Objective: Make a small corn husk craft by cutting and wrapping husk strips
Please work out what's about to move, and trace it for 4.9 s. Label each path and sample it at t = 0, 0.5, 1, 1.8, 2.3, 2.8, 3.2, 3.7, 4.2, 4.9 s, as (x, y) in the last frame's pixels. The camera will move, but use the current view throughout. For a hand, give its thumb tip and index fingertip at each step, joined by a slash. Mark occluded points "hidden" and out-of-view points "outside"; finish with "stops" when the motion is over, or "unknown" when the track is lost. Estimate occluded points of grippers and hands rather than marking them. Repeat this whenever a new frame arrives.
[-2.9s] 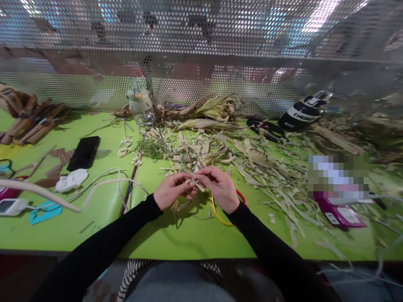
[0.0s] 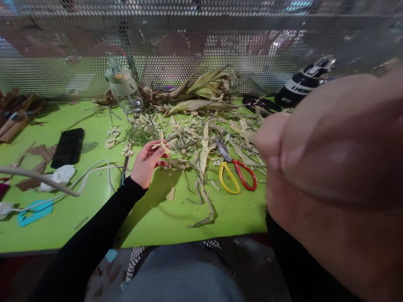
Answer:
small knotted corn husk craft: hidden (168, 150) (162, 146) (173, 158) (174, 159) (175, 159) (173, 158) (171, 155) (180, 166) (178, 171)
long branching corn husk: (203, 159) (203, 159) (203, 159) (203, 159) (203, 159) (203, 159) (203, 159) (203, 159) (206, 163) (252, 116)

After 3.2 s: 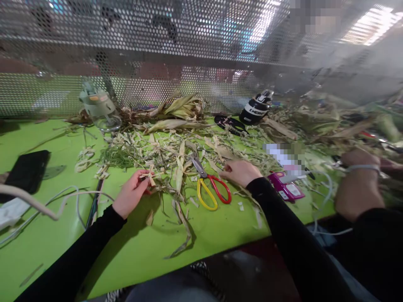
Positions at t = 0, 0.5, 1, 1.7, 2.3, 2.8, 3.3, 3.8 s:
small knotted corn husk craft: (150, 176) (148, 173) (157, 184) (157, 188) (174, 206) (171, 196) (173, 197) (164, 186)
long branching corn husk: (179, 174) (179, 174) (182, 178) (212, 137) (142, 123) (95, 99) (122, 158) (122, 158)
left hand: (153, 176)/(152, 173) (151, 173)/(150, 171) (157, 183)/(159, 181) (154, 189)/(155, 188) (171, 209)/(175, 203) (166, 196)/(171, 193) (169, 198)/(172, 195) (162, 188)/(165, 184)
right hand: (222, 170)/(227, 172) (215, 161)/(216, 161) (187, 176)/(179, 175) (204, 160)/(212, 150) (151, 120)/(147, 113) (128, 101)/(115, 100) (151, 140)/(155, 141) (166, 142)/(165, 140)

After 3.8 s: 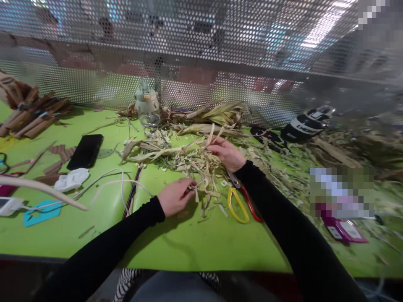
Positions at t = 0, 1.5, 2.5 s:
small knotted corn husk craft: (196, 190) (190, 178) (175, 185)
wide pale corn husk strip: (211, 138) (201, 186) (197, 213)
left hand: (195, 191)/(196, 188) (194, 175)/(192, 176) (210, 201)/(207, 204)
right hand: (206, 147)/(204, 146) (194, 191)/(199, 165) (214, 180)/(206, 181)

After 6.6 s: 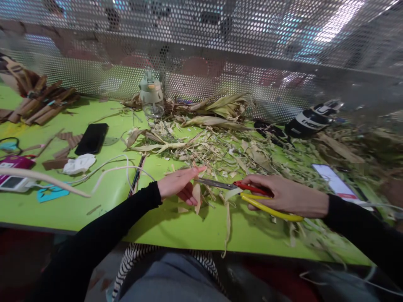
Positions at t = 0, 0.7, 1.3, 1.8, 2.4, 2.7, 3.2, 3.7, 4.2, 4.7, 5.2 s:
scissors with red and yellow handles: (246, 191) (256, 174) (254, 177) stops
wide pale corn husk strip: (196, 195) (204, 187) (199, 181) (200, 190) (204, 192) (202, 187) (201, 181) (203, 182) (210, 177) (211, 180) (199, 186)
thin corn husk offcut: (228, 216) (235, 192) (243, 179) stops
left hand: (199, 167)/(204, 167) (201, 174)/(199, 166) (202, 172)/(198, 176) (207, 180)/(199, 187) (208, 182)/(201, 185) (204, 181)/(197, 179) (209, 189)/(204, 178) (204, 182)/(200, 185) (205, 182)/(200, 181) (207, 181)/(199, 175) (209, 184)/(201, 174)
right hand: (244, 202)/(242, 192) (256, 179)/(256, 175) (206, 186)/(201, 187) (206, 195)/(204, 199) (206, 193)/(206, 199) (204, 191)/(201, 192) (207, 185)/(206, 185) (209, 184)/(205, 183) (206, 184)/(207, 186) (207, 184)/(210, 183) (206, 186)/(208, 181)

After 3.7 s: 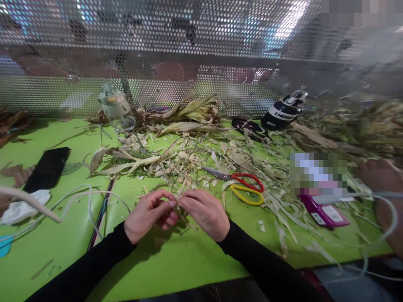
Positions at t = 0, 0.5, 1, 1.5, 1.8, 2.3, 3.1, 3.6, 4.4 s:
wide pale corn husk strip: (176, 200) (183, 193) (184, 196) (171, 206) (176, 208) (173, 195) (169, 193) stops
left hand: (176, 200)/(175, 202) (177, 200)/(172, 199) (178, 200)/(171, 192) (180, 203)/(173, 190) stops
right hand: (182, 201)/(179, 200) (180, 202)/(182, 203) (180, 202)/(183, 200) (179, 204)/(182, 197) (181, 204)/(182, 201) (180, 204)/(177, 204) (185, 201)/(182, 200) (183, 204)/(181, 201) (194, 195)/(191, 192)

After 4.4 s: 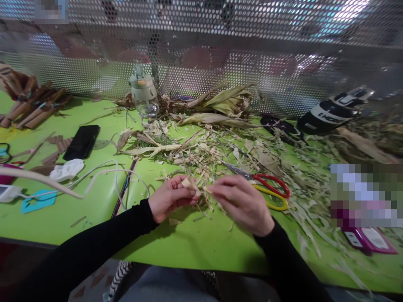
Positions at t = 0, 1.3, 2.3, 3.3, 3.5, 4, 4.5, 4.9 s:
wide pale corn husk strip: (190, 185) (198, 185) (204, 191) (198, 191) (195, 193) (205, 189) (194, 189) (196, 194)
left hand: (197, 193)/(195, 181) (200, 194)/(194, 188) (203, 200)/(200, 192) (203, 196)/(194, 192) (202, 199)/(194, 192) (201, 196)/(198, 190) (203, 195)/(197, 190) (202, 200)/(196, 196)
right hand: (217, 189)/(213, 185) (202, 195)/(199, 197) (202, 195)/(202, 195) (201, 198)/(199, 198) (201, 199)/(199, 198) (202, 194)/(203, 191) (202, 196)/(202, 195) (202, 195)/(201, 198)

